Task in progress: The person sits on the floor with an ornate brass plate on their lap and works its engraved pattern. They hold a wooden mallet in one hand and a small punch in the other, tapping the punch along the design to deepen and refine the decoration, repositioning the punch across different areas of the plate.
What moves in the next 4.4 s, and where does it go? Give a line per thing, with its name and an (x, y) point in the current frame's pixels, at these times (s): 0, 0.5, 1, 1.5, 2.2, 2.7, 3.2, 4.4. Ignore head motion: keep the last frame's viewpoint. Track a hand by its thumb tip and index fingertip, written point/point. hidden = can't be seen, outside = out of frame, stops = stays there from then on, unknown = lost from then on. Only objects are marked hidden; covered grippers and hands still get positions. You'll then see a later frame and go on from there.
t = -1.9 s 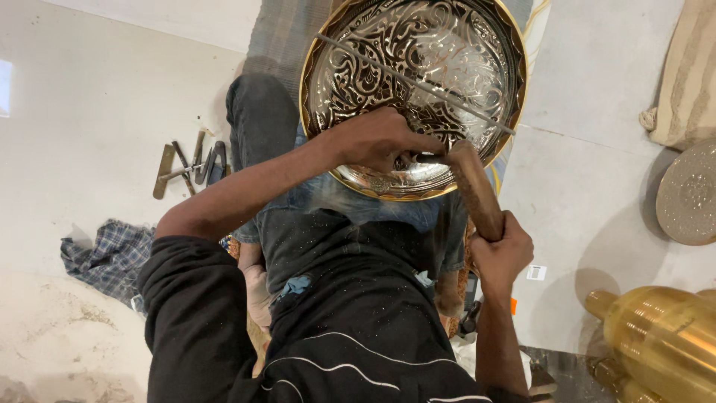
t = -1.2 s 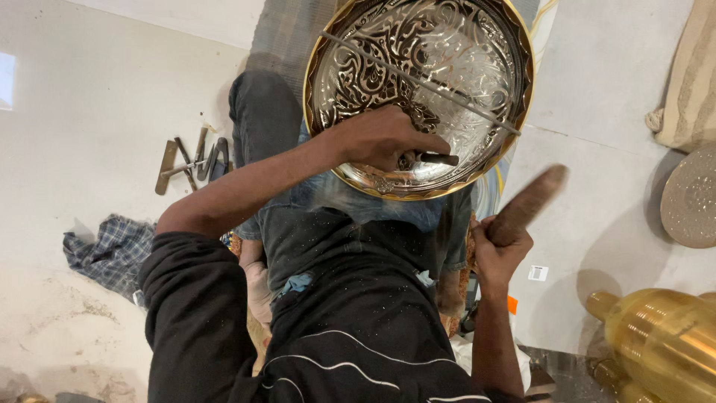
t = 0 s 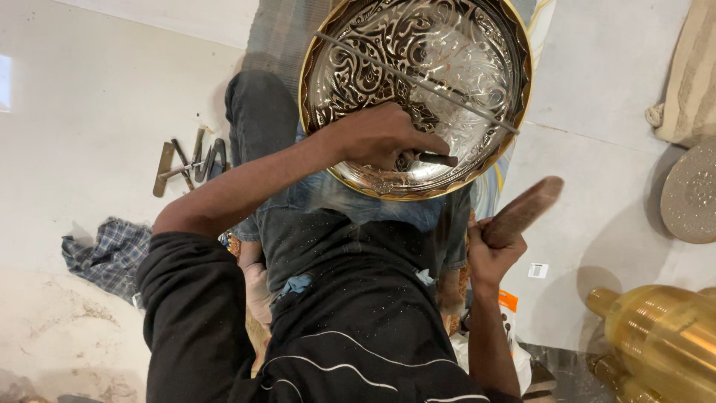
wooden mallet stick: (519, 214) (480, 196) (509, 213) (473, 197) (492, 202) (522, 213) (481, 198) (493, 202)
small metal punch: (432, 158) (431, 157) (434, 160) (432, 159) (433, 160) (435, 160) (433, 160) (446, 144)
left hand: (401, 155)/(457, 151) (400, 155)/(456, 150) (406, 156)/(459, 154) (407, 158)/(460, 154) (405, 153)/(457, 155) (400, 152)/(458, 152) (402, 153)/(460, 155) (413, 151)/(460, 131)
right hand: (477, 217)/(485, 220) (474, 226)/(482, 226) (472, 219)/(480, 220) (470, 231)/(477, 221) (469, 213)/(481, 221) (472, 208)/(479, 215) (463, 218)/(471, 214) (436, 217)/(448, 220)

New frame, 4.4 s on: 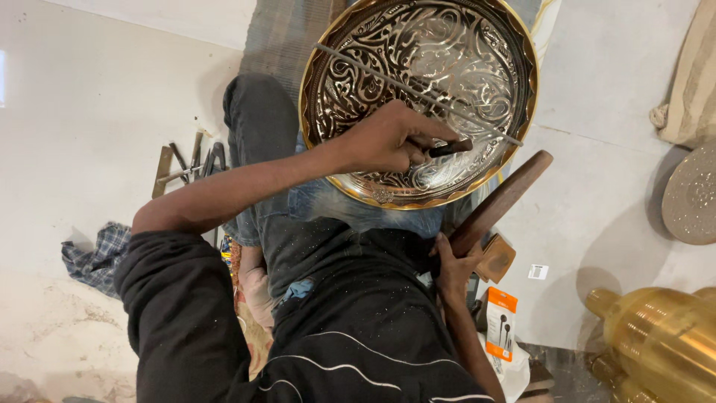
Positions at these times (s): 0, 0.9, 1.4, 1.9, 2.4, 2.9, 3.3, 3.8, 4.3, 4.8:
wooden mallet stick: (494, 206) (491, 178) (550, 167) (525, 165) (465, 159) (518, 173) (521, 172) (471, 161) (519, 165) (478, 158)
small metal punch: (447, 149) (437, 163) (437, 162) (435, 163) (429, 159) (437, 161) (438, 160) (432, 160) (435, 161) (438, 158)
left hand: (414, 155)/(462, 136) (406, 159)/(455, 153) (400, 159)/(452, 155) (397, 157)/(451, 155) (397, 154)/(456, 150) (400, 159)/(458, 153) (400, 159)/(455, 153) (394, 160)/(451, 157) (399, 157)/(454, 156) (403, 154)/(457, 151)
right hand: (437, 220)/(449, 223) (450, 224)/(468, 221) (473, 205)/(492, 200) (466, 213)/(483, 205) (463, 217)/(477, 207) (471, 212)/(489, 205) (468, 212)/(485, 205) (459, 216)/(474, 209) (464, 207)/(481, 203) (462, 213)/(476, 205)

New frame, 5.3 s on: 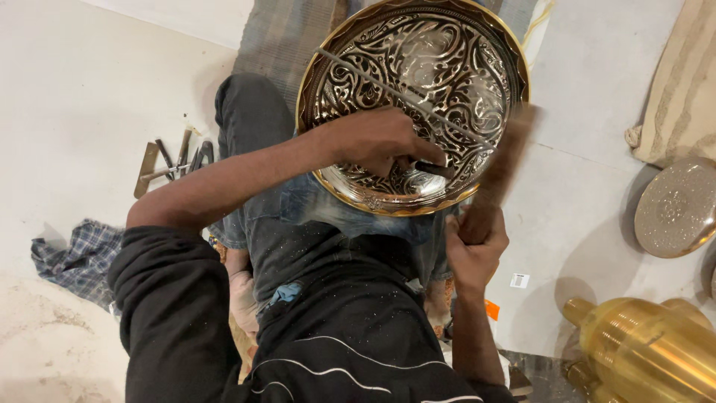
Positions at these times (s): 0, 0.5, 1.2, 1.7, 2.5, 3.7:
wooden mallet stick: (498, 176) (510, 178) (472, 169) (538, 190) (458, 177) (412, 123)
small metal punch: (430, 168) (430, 168) (429, 167) (429, 167) (378, 133) (359, 149)
left hand: (393, 163)/(447, 163) (391, 158)/(449, 163) (394, 161)/(447, 163) (392, 161)/(447, 163) (367, 141)/(383, 116) (346, 158)/(365, 137)
right hand: (454, 220)/(469, 214) (455, 222)/(471, 211) (448, 221)/(463, 221) (458, 219)/(477, 218) (412, 240)/(428, 223) (422, 208)/(432, 181)

